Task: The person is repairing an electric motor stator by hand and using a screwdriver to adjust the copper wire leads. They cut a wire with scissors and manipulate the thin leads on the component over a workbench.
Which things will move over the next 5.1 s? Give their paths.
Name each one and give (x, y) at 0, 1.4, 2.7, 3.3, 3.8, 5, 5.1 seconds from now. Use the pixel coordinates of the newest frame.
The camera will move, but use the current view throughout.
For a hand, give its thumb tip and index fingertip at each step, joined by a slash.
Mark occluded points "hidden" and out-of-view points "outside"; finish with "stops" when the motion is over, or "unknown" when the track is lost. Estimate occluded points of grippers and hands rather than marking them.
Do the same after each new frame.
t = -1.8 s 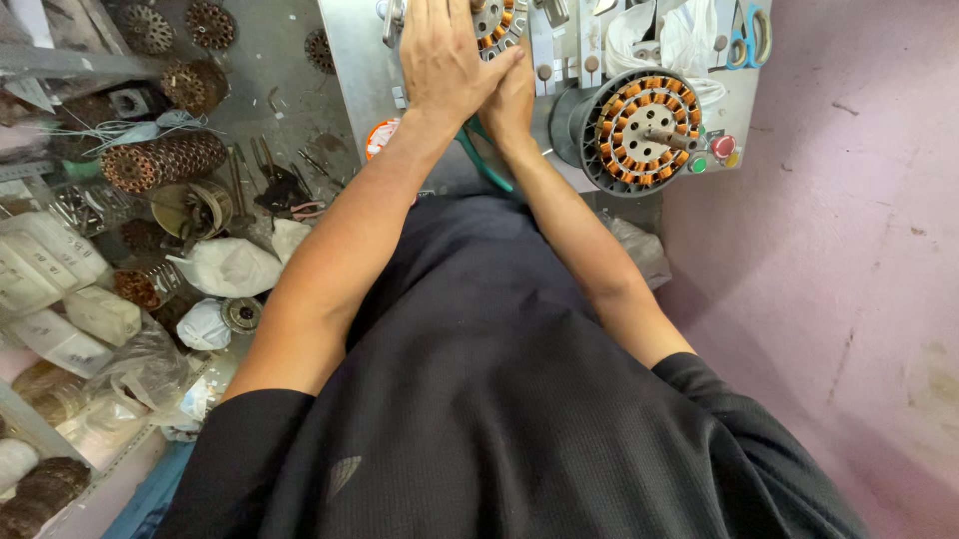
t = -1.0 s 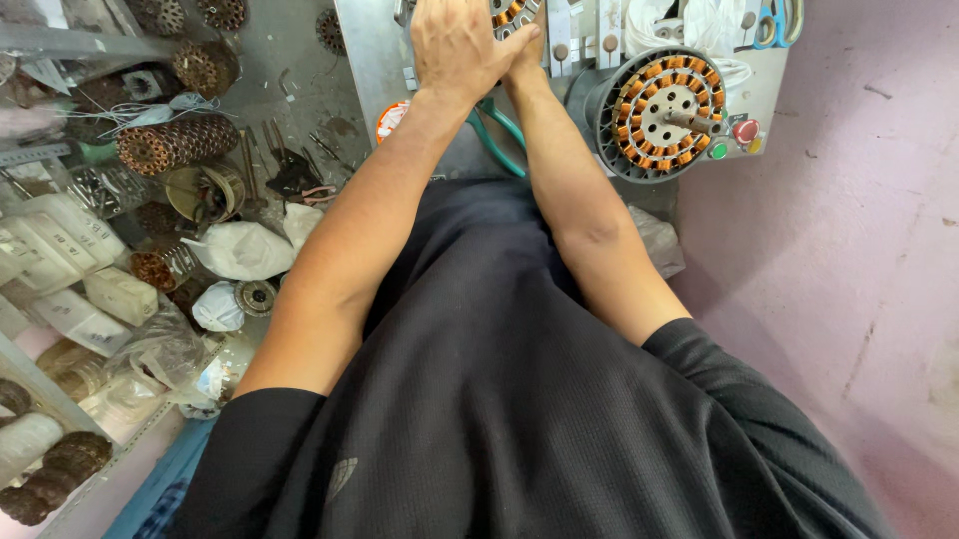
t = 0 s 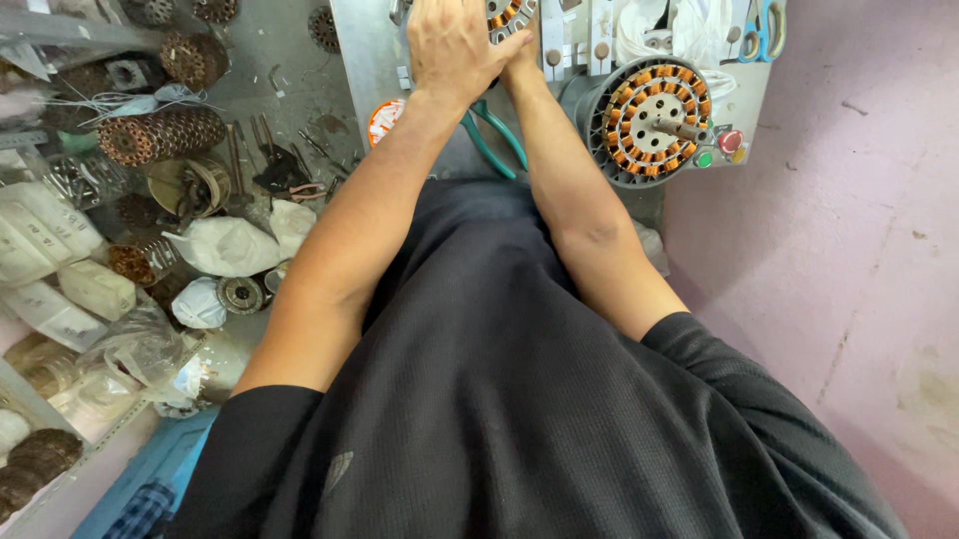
copper-wound stator with white outer slots: (503, 9) (500, 2) outside outside outside stops
left hand: (526, 32)/(479, 5) (522, 35)/outside (522, 23)/outside (517, 27)/outside (385, 127)/(340, 110) (390, 178)/(366, 174) (386, 171)/(362, 173)
right hand: (478, 10)/outside (475, 11)/outside (469, 2)/outside outside (459, 39)/outside (428, 125)/(447, 109) (438, 113)/(460, 99)

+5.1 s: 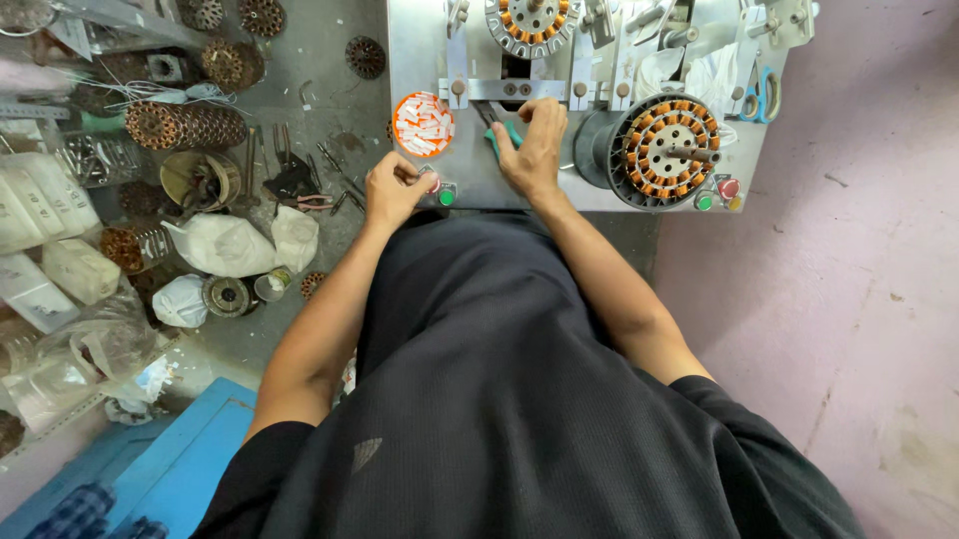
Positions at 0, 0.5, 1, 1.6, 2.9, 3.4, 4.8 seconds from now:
copper-wound stator with white outer slots: (533, 13) (533, 13) (549, 6) (555, 4) outside outside outside
left hand: (435, 174)/(412, 174) (470, 152)/(446, 140) (572, 54)/outside (570, 49)/outside (570, 44)/outside (544, 81)/(519, 26) (461, 197)/(438, 173)
right hand: (497, 125)/(520, 113) (536, 73)/(554, 50) (524, 28)/(535, 6) (539, 20)/outside (523, 27)/(536, 3) (533, 98)/(548, 79) outside

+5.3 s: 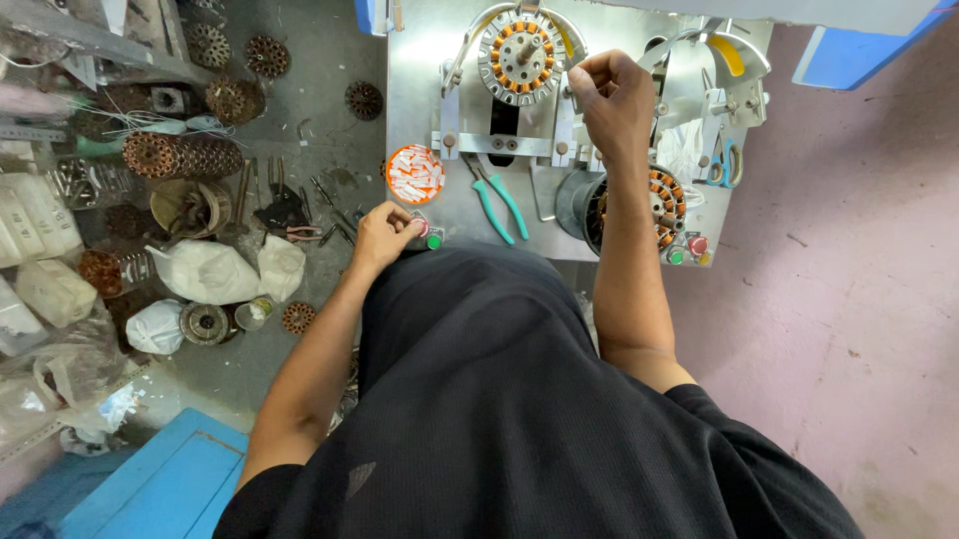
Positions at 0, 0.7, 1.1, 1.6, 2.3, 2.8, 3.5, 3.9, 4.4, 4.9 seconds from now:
left hand: (420, 226)/(408, 223) (435, 132)/(428, 134) (516, 11)/(510, 17) outside (442, 194)/(421, 187) (436, 233)/(431, 212) (485, 181)/(481, 177) (514, 144)/(518, 140) (518, 191)/(519, 186) (454, 205)/(455, 198)
right hand: (577, 71)/(579, 73) (494, 109)/(561, 59) (504, 109)/(579, 65) (511, 106)/(585, 59) (545, 119)/(539, 113) (529, 153)/(519, 148) (514, 159)/(507, 158) (519, 173)/(517, 167) (570, 62)/(565, 67) (596, 24)/(585, 31)

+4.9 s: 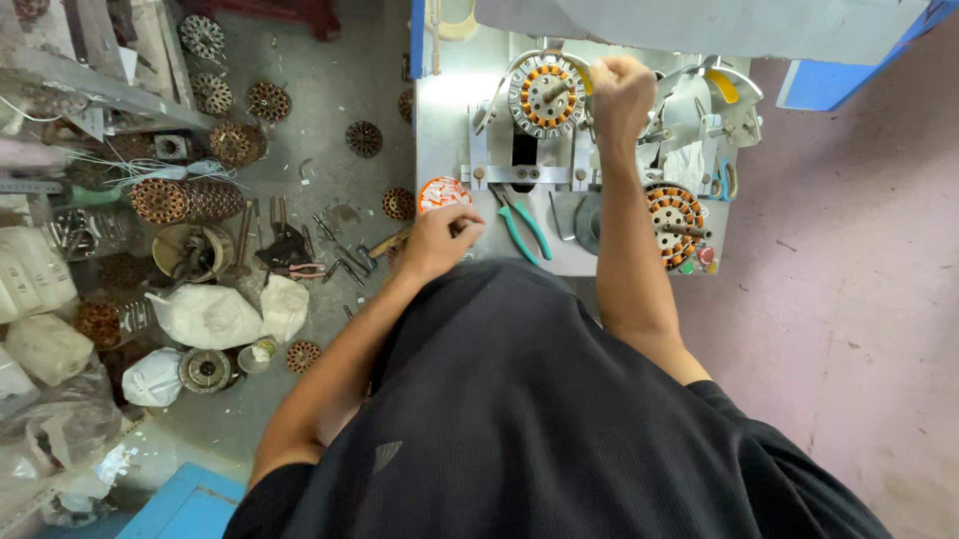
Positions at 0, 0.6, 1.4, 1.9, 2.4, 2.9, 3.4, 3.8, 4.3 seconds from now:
L-shaped metal hex key: (556, 217) (556, 217) (556, 217) (548, 201) (533, 216) (536, 183) (547, 171) (547, 170) (549, 210)
left hand: (477, 228)/(476, 223) (353, 363)/(348, 364) (336, 337)/(331, 331) (403, 247)/(408, 229) (533, 203)/(529, 193) (531, 148)/(531, 145) (530, 145)/(527, 135) (528, 147)/(521, 134) (540, 178)/(539, 176)
right hand: (598, 65)/(589, 71) (540, 97)/(537, 100) (499, 110)/(499, 113) (538, 206)/(544, 205) (539, 222)/(550, 218) (538, 197)/(546, 194) (543, 194)/(552, 178) (562, 176)/(551, 185) (554, 217)/(553, 224)

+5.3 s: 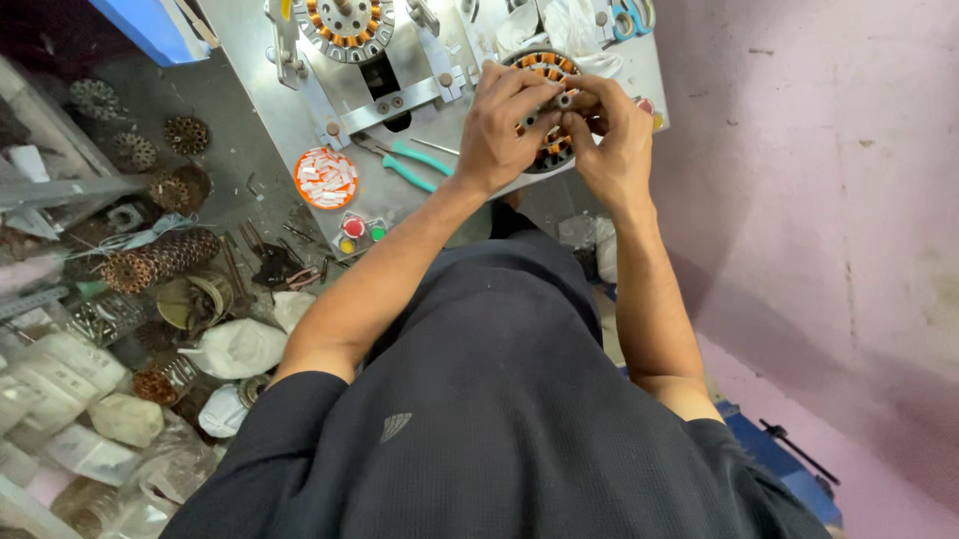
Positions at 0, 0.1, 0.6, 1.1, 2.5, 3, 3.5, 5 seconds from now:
copper-wound stator with double coil ring and shaft: (545, 108) (538, 105) (528, 120) (532, 120) (580, 103) (560, 115) (561, 115) (567, 125)
left hand: (557, 111)/(559, 82) (552, 116)/(551, 89) (542, 127)/(539, 101) (574, 147)/(534, 84) (341, 165)/(332, 170) (542, 116)/(540, 79) (511, 114)/(518, 108) (511, 124)/(515, 133)
right hand: (569, 113)/(571, 77) (570, 115)/(572, 74) (554, 115)/(553, 94) (722, 39)/(718, 52) (574, 172)/(591, 43) (554, 173)/(559, 64) (547, 173)/(565, 58) (620, 122)/(629, 116)

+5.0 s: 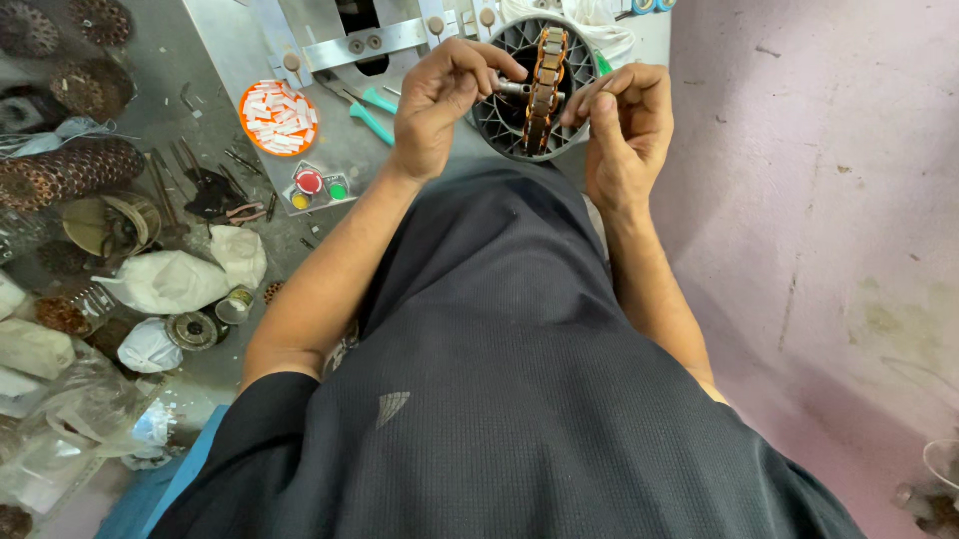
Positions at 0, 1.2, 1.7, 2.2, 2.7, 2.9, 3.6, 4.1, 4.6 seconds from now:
copper-wound stator with double coil ring and shaft: (544, 90) (562, 63) (556, 54) (557, 57) (557, 53) (556, 46) (553, 51) (565, 51) (558, 48)
left hand: (478, 80)/(482, 93) (564, 92)/(580, 48) (556, 88)/(549, 83) (557, 87)/(549, 80) (557, 100)/(556, 90) (560, 92)/(557, 80) (557, 103)/(553, 94) stops
right hand: (602, 97)/(613, 92) (633, 80)/(640, 72) (639, 71)/(659, 72) (578, 90)/(578, 74) (578, 87)/(585, 81) (572, 120)/(575, 110) (582, 108)/(588, 96) (579, 127)/(583, 119) (580, 104)/(585, 97)

